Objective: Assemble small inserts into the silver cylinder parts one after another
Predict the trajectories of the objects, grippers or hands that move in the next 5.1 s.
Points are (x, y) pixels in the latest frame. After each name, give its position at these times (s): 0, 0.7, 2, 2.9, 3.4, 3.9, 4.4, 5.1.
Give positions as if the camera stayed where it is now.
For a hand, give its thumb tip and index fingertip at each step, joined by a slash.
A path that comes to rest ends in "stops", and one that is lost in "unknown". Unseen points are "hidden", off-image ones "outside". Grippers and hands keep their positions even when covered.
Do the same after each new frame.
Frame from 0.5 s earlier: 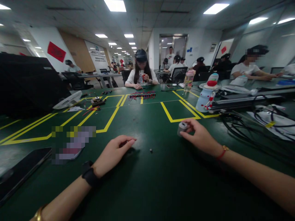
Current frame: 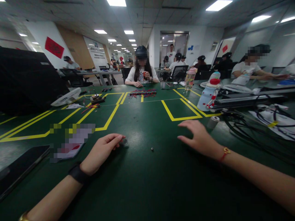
silver metal cylinder: (213, 123) (213, 123) (211, 123) (157, 146) (158, 145) (159, 145) (169, 136) (213, 122)
small dark metal ring insert: (153, 149) hidden hidden (157, 142) (158, 142) (151, 144) (153, 151) (153, 151)
left hand: (123, 136)/(126, 138) (124, 138)/(126, 139) (124, 139)/(126, 140) (148, 146)/(151, 140) (156, 144)/(158, 140) (152, 146)/(153, 144) (147, 149)/(150, 144) (125, 140)/(126, 141)
right hand: (182, 137)/(182, 125) (215, 116)/(217, 116) (210, 125)/(216, 120) (155, 158)/(158, 141) (159, 155)/(160, 143) (160, 155)/(158, 141) (170, 141)/(169, 132) (172, 146)/(169, 134)

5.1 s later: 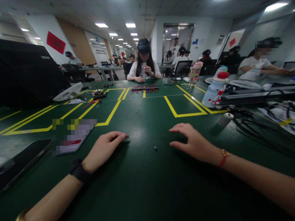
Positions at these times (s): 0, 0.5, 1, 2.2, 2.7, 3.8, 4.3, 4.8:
silver metal cylinder: (225, 120) (225, 120) (225, 120) (222, 119) (168, 136) (166, 136) (225, 116) (224, 117)
left hand: (127, 135)/(128, 137) (128, 137)/(129, 140) (127, 139)/(129, 140) (127, 140)/(129, 141) (139, 139)/(141, 136) (151, 141)/(152, 137) (119, 132)/(122, 132) (124, 133)/(124, 134)
right hand: (175, 143)/(173, 130) (211, 111)/(211, 111) (225, 113)/(228, 114) (224, 119)/(229, 114) (174, 141)/(168, 129) (168, 142)/(166, 128) (219, 117)/(227, 113) (154, 150)/(153, 145)

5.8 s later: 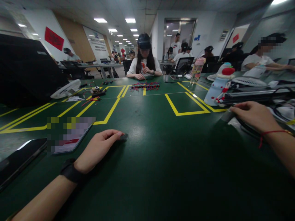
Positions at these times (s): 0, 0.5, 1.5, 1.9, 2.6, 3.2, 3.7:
silver metal cylinder: (227, 116) (227, 116) (162, 143) (163, 142) (179, 125) (225, 115) (225, 115)
small dark metal ring insert: hidden hidden (162, 139) (162, 138) (158, 149) (158, 149) hidden
left hand: (123, 133)/(125, 135) (123, 134)/(124, 135) (130, 133)/(131, 133) (159, 133)/(159, 134) (149, 135)/(148, 132) (120, 126)/(123, 130) (121, 127)/(124, 131)
right hand: (231, 109)/(236, 109) (231, 109)/(236, 110) (164, 153)/(163, 136) (164, 152)/(163, 133) (177, 130)/(179, 119) (180, 131)/(179, 119) (212, 104)/(211, 103)

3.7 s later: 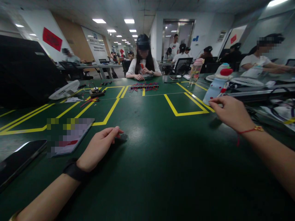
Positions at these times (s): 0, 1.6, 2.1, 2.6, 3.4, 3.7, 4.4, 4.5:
silver metal cylinder: (224, 115) (224, 115) (222, 116) (167, 137) (164, 142) (164, 144) (211, 117) (217, 114)
small dark metal ring insert: hidden hidden hidden hidden (154, 140) (155, 143) (157, 150) (157, 150)
left hand: (120, 129)/(123, 132) (120, 131)/(124, 134) (121, 131)/(124, 134) (125, 133)/(127, 135) (154, 142)/(154, 142) (160, 150)/(159, 150) (120, 132)/(121, 135) (122, 134)/(123, 136)
right hand: (210, 104)/(209, 104) (226, 109)/(231, 110) (221, 115)/(228, 110) (172, 145)/(168, 131) (166, 152)/(161, 135) (165, 154)/(161, 139) (199, 115)/(206, 106) (174, 136)/(171, 124)

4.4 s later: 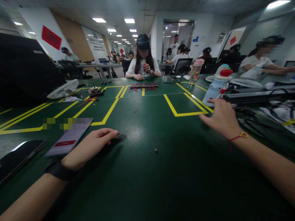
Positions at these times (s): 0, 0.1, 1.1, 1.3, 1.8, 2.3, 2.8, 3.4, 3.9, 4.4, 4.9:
silver metal cylinder: (211, 118) (217, 115) (217, 115) (217, 115) (217, 115) (215, 113) (161, 146) (162, 144) (165, 142) (188, 124) hidden
small dark metal ring insert: (156, 150) (156, 150) hidden hidden hidden hidden hidden (161, 139) (159, 145) (157, 150) (157, 150)
left hand: (119, 132)/(120, 135) (121, 134)/(122, 135) (121, 136)/(122, 138) (121, 136)/(122, 137) (121, 136)/(122, 137) (122, 137)/(122, 137) (123, 136)/(123, 136) (161, 139)/(163, 140) (156, 149)/(156, 148) (145, 139)/(144, 134) (121, 132)/(121, 133)
right hand: (199, 116)/(206, 106) (174, 137)/(171, 125) (222, 107)/(224, 109) (221, 108)/(223, 109) (221, 108)/(220, 108) (212, 113)/(219, 108) (163, 156)/(158, 142) (163, 155)/(160, 135) (167, 150)/(162, 135) (185, 128)/(187, 119) (199, 115)/(208, 105)

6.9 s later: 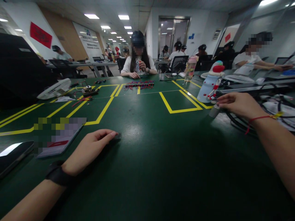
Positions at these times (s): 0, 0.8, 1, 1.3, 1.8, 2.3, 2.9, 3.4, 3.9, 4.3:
silver metal cylinder: (215, 111) (167, 127) (153, 140) (155, 140) (155, 138) (194, 111) (212, 112) stops
small dark metal ring insert: hidden hidden hidden (154, 136) (152, 140) (150, 145) (150, 145) hidden hidden hidden
left hand: (116, 134)/(118, 134) (119, 134)/(120, 136) (119, 134)/(121, 136) (147, 137)/(152, 134) (148, 143)/(150, 142) (127, 129)/(129, 127) (118, 131)/(119, 133) (119, 131)/(120, 134) stops
right hand: (218, 105)/(217, 101) (170, 132)/(170, 119) (155, 150)/(151, 137) (155, 151)/(155, 130) (157, 147)/(154, 129) (189, 114)/(193, 106) (160, 140)/(153, 127) (211, 102)/(211, 103) (216, 105)/(216, 105) (210, 111)/(218, 106)

